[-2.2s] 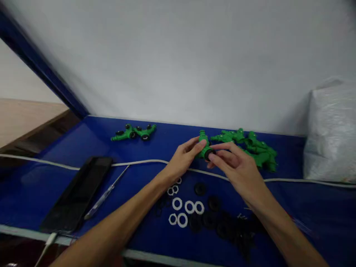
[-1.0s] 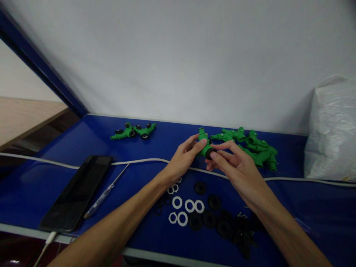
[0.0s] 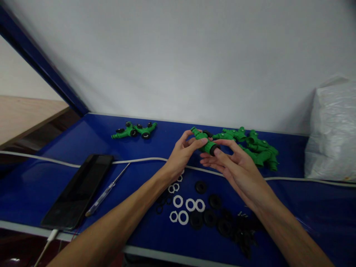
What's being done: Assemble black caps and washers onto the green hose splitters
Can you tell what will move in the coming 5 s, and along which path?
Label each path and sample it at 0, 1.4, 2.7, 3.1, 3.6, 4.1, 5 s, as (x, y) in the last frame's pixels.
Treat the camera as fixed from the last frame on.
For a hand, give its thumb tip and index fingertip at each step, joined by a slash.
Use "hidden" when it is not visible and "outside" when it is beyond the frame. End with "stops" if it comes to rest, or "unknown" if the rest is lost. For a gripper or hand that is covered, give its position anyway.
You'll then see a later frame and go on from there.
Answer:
left hand: (207, 140)/(202, 135) (202, 136)/(205, 138) (210, 142)/(210, 141) (209, 146)/(209, 139) (205, 136)/(208, 141) (206, 137)/(198, 144) (209, 142)/(206, 134)

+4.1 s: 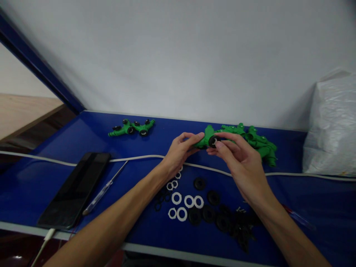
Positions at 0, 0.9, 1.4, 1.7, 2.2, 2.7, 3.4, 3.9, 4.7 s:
green hose splitter with black cap: (207, 139) (206, 140) (207, 140) (207, 138) (205, 136) (208, 139) (208, 143) (206, 143) (158, 129)
left hand: (204, 134)/(197, 140) (207, 138)/(205, 130) (209, 138)/(205, 129) (207, 137)/(204, 128) (210, 140)/(209, 134) (206, 141)/(205, 134) (208, 141)/(203, 133) (198, 132)/(202, 140) (197, 133)/(200, 144)
right hand: (215, 142)/(215, 135) (209, 147)/(213, 140) (210, 147)/(214, 142) (211, 146)/(213, 140) (206, 149)/(217, 141) (212, 145)/(219, 142) (203, 154)/(207, 143) (201, 154)/(207, 150) (208, 153)/(206, 153)

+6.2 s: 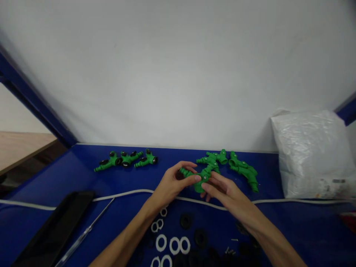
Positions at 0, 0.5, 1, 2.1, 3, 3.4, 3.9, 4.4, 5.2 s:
green hose splitter: (199, 179) (199, 176) (199, 174) (190, 176) (191, 177) (191, 176) (197, 179) stops
small black valve knob: hidden hidden hidden (209, 185) (209, 178) (201, 185) stops
left hand: (200, 177)/(197, 167) (202, 178)/(199, 172) (203, 171)/(202, 165) (198, 181)/(197, 171) (200, 190)/(198, 175) (201, 186)/(200, 174) (192, 171)/(199, 169) (197, 177)/(202, 177) (197, 177)/(198, 175)
right hand: (199, 185)/(200, 183) (202, 182)/(203, 179) (216, 263)/(218, 251) (204, 189)/(205, 184) (206, 183)/(206, 174) (204, 186)/(198, 181) (203, 187)/(196, 183) stops

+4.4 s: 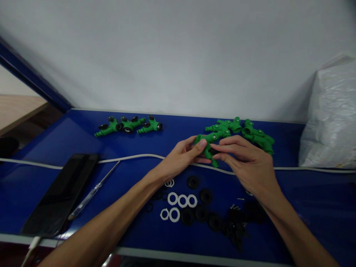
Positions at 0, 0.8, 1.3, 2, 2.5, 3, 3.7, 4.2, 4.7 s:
green hose splitter: (207, 145) (207, 143) (204, 139) (196, 131) (198, 139) (198, 141) (194, 137) (198, 140) (198, 140)
small silver screw: hidden hidden hidden hidden hidden (233, 186) (200, 147) hidden hidden
left hand: (210, 141)/(214, 143) (211, 141)/(210, 140) (217, 150)/(206, 138) (206, 139)/(197, 131) (208, 141)/(205, 138) (207, 139)/(203, 138) (203, 136)/(202, 139) (206, 139)/(205, 142) (208, 140)/(205, 143)
right hand: (215, 152)/(210, 146) (213, 152)/(207, 148) (210, 153)/(209, 154) (212, 154)/(210, 148) (246, 201)/(241, 200) (238, 186)/(234, 190) (201, 149)/(201, 150) (199, 152)/(205, 149) (199, 151)/(203, 148)

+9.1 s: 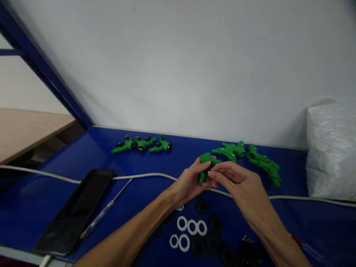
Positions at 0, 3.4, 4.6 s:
green hose splitter: (206, 165) (197, 158) (198, 158)
small black valve knob: (209, 173) (201, 164) (201, 164)
small silver screw: (209, 173) (203, 164) (204, 163)
red-handled screwdriver: (299, 243) (230, 163) (227, 163)
left hand: (212, 162)/(216, 162) (204, 153)/(200, 157) (203, 152)/(201, 155)
right hand: (208, 172)/(212, 173) (244, 176)/(223, 162) (251, 188)/(226, 165)

